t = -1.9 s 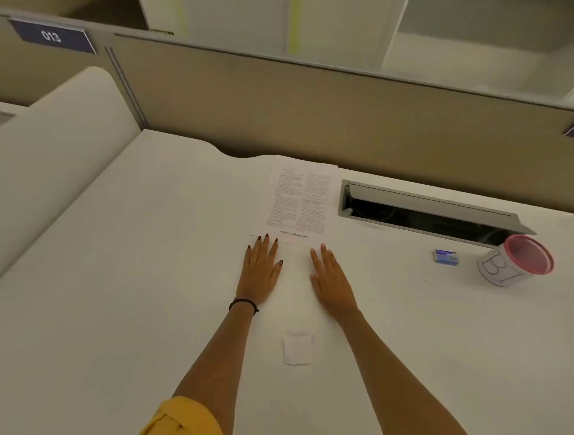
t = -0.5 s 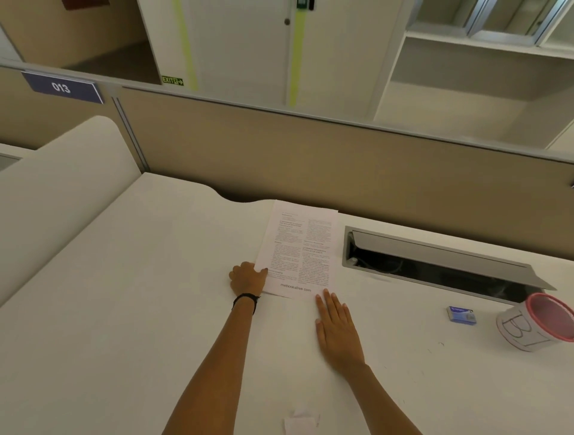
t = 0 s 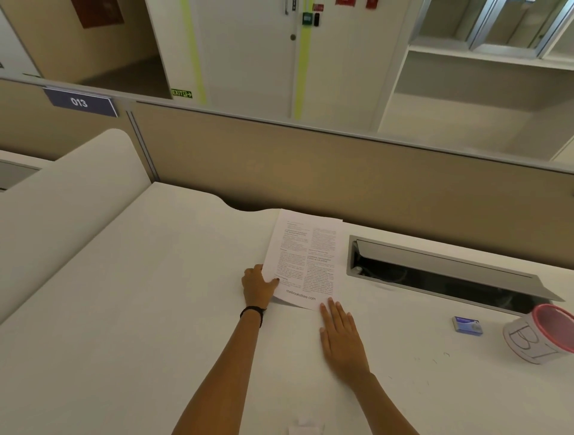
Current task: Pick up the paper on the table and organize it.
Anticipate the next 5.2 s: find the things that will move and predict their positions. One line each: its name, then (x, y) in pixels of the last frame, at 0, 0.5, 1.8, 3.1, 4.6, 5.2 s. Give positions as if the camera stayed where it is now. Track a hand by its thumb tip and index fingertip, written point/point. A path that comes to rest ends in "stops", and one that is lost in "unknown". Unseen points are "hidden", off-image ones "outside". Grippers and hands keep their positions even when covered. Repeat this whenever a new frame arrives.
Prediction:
printed paper sheets: (304, 259) (310, 257) (381, 266) outside outside outside
left hand: (279, 279)/(266, 270) (289, 277)/(275, 268) (318, 277)/(321, 264) (432, 404)/(431, 383) (408, 375)/(431, 384) (427, 358)/(423, 352)
right hand: (322, 325)/(323, 304) (323, 327)/(324, 302) (400, 293)/(403, 276) outside/(494, 411) (502, 431)/(492, 392) (517, 423)/(503, 387)

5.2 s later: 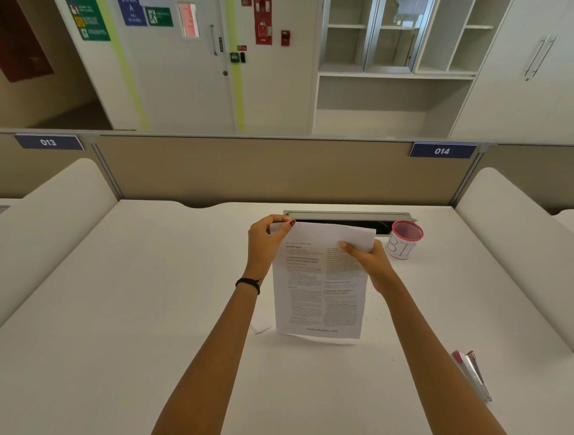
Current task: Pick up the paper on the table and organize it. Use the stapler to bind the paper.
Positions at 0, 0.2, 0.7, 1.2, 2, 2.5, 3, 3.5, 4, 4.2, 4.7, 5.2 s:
printed paper sheets: (321, 282) (321, 280) (322, 274) (326, 276) (337, 285) (368, 282) (393, 305) (400, 313) (371, 314) (350, 317) (317, 324) (309, 323)
silver and pink stapler: (474, 375) (474, 375) (474, 375) (474, 375) (474, 375) (474, 375) (474, 375) (467, 362) (449, 356) (445, 329) (397, 278) (369, 273)
left hand: (291, 221)/(291, 221) (288, 221)/(289, 224) (282, 218)/(286, 221) (295, 236)/(298, 236) (314, 259)/(316, 258) (351, 249)/(351, 254) (385, 258)/(377, 271) (396, 265)/(389, 275) (369, 258)/(362, 264) (347, 252)/(345, 259) (327, 251)/(327, 262) (324, 254)/(325, 254)
right hand: (340, 245)/(340, 239) (341, 245)/(341, 239) (344, 239)/(344, 231) (351, 251)/(351, 241) (364, 255)/(363, 249) (432, 288)/(425, 287) (454, 349)/(476, 347) (450, 360)/(459, 358) (443, 334)/(440, 341) (433, 305)/(426, 314) (383, 261)/(379, 259) (351, 263)/(352, 254)

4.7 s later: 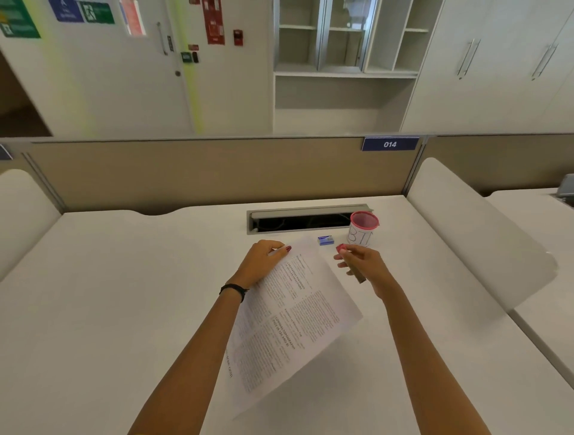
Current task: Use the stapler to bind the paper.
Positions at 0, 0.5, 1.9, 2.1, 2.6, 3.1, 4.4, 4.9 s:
printed paper sheets: (283, 318) (276, 318) (271, 315) (273, 313) (274, 313) (275, 315) (335, 293) (336, 291)
silver and pink stapler: (352, 265) (327, 262) (324, 260) (325, 259) (327, 261) (330, 263) (415, 323) (419, 333)
left hand: (288, 246)/(289, 257) (284, 249)/(287, 249) (287, 245)/(291, 243) (289, 244)/(292, 242) (291, 245)/(293, 243) (292, 248)/(294, 246) (320, 243)/(322, 241) (317, 241)/(320, 238)
right hand: (341, 250)/(337, 249) (311, 255)/(312, 246) (306, 246)/(303, 249) (306, 244)/(303, 246) (310, 246)/(306, 249) (313, 249)/(310, 253) (407, 324)/(418, 320) (411, 328)/(423, 328)

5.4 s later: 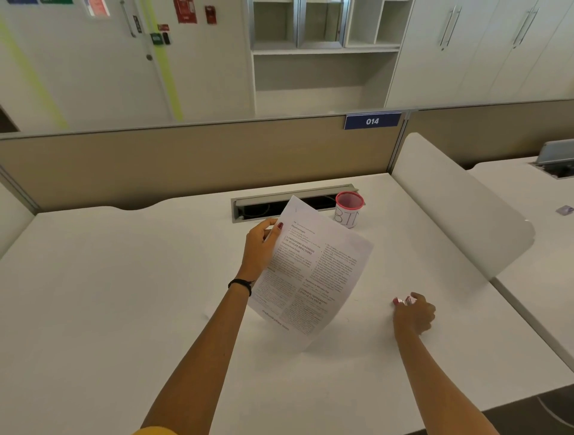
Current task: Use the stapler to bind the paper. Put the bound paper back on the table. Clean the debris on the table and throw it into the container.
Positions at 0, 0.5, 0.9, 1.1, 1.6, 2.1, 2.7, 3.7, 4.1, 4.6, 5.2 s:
printed paper sheets: (308, 274) (283, 259) (247, 251) (228, 252) (202, 257) (196, 254) (196, 242) (195, 228) stops
silver and pink stapler: (406, 303) (412, 314) stops
small white paper scrap: (217, 315) (217, 315) (217, 315) (217, 315) (217, 315) (217, 315) (217, 315) (217, 315) (217, 315) (217, 315) (225, 324)
left hand: (280, 225)/(281, 221) (243, 217)/(246, 215) (195, 216)/(199, 217) (173, 225)/(180, 228) (151, 235)/(146, 235) (169, 258)/(157, 251) (186, 264)/(176, 255) (180, 251)/(174, 240) (179, 248)/(173, 236) (175, 260)/(167, 247) (180, 299)/(177, 290)
right hand: (399, 304)/(409, 299) (325, 243)/(318, 247) (288, 236)/(270, 243) (266, 237)/(253, 245) (233, 253)/(229, 248) (219, 250)/(217, 242) (211, 258)/(213, 241) (202, 240)/(210, 229) (202, 239)/(209, 226) (218, 263)/(216, 248) (219, 331)/(211, 315)

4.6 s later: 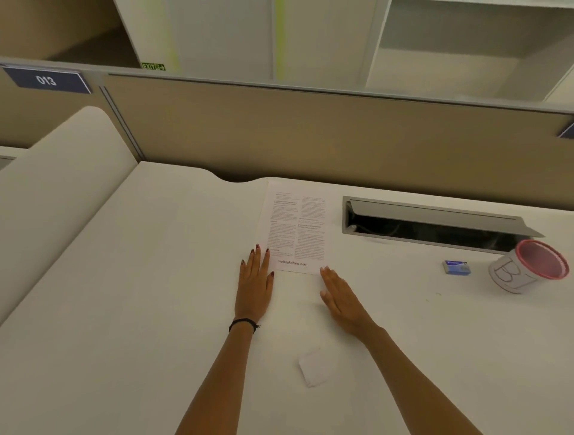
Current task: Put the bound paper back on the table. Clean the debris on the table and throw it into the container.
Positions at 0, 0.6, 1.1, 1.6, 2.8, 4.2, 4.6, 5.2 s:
small white paper scrap: (315, 367) (322, 388) (360, 407) (366, 413) hidden hidden hidden hidden
left hand: (272, 270)/(264, 249) (271, 331)/(267, 311) (291, 362)/(284, 342) (301, 371)/(292, 347) (331, 348)/(327, 324) (342, 319)/(338, 293) (342, 316)/(335, 295) (342, 340)/(331, 316)
right hand: (323, 292)/(322, 269) (317, 405)/(307, 371) (367, 406)/(350, 383) (412, 389)/(385, 375) (405, 376)/(386, 350) (426, 299)/(425, 278) (384, 349)/(375, 314) (419, 331)/(413, 296)

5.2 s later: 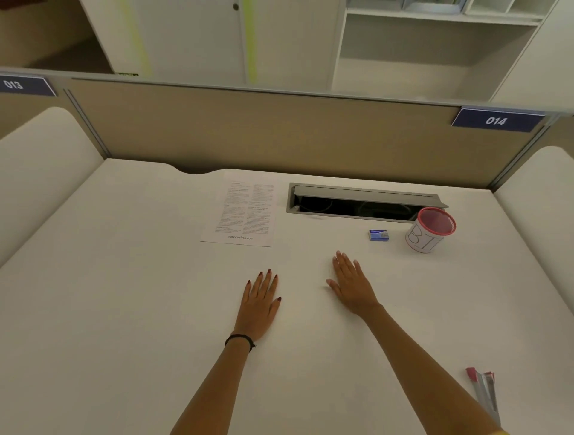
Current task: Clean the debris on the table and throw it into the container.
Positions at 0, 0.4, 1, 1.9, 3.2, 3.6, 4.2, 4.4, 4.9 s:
left hand: (274, 293)/(270, 278) (273, 295)/(267, 273) (274, 295)/(267, 284) (267, 326)/(264, 307) (268, 327)/(265, 306) (279, 330)/(281, 311) (297, 329)/(298, 308) (297, 337)/(298, 316) (297, 338)/(300, 313)
right hand: (330, 277)/(336, 256) (333, 274)/(349, 254) (356, 316)/(368, 305) (388, 320)/(397, 302) (347, 299)/(360, 282) (386, 333)/(392, 316) outside/(357, 401) (344, 434)/(352, 390) (383, 350)/(385, 329)

